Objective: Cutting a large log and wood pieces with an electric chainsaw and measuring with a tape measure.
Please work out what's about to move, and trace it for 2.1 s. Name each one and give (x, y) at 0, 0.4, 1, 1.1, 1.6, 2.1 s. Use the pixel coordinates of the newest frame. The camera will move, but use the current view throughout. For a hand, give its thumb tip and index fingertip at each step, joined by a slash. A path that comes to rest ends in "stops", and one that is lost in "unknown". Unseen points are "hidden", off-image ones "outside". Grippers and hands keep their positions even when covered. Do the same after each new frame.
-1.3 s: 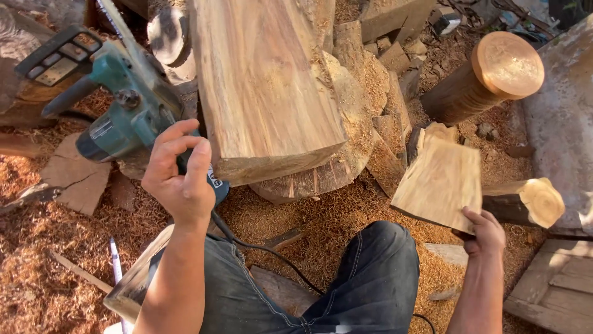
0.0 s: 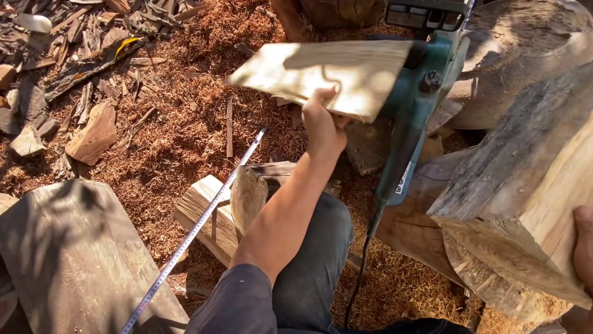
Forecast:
thin cut wood slab: (324, 74) (221, 104) (102, 15) hidden hidden hidden
large squared log block: (537, 186) (537, 186) (537, 186) (537, 186) (572, 172) (549, 165)
left hand: (332, 92)/(336, 92) (234, 90)/(237, 88) (95, 25)/(116, 35) (133, 18)/(140, 23) (488, 143)/(461, 136) (458, 145)/(444, 140)

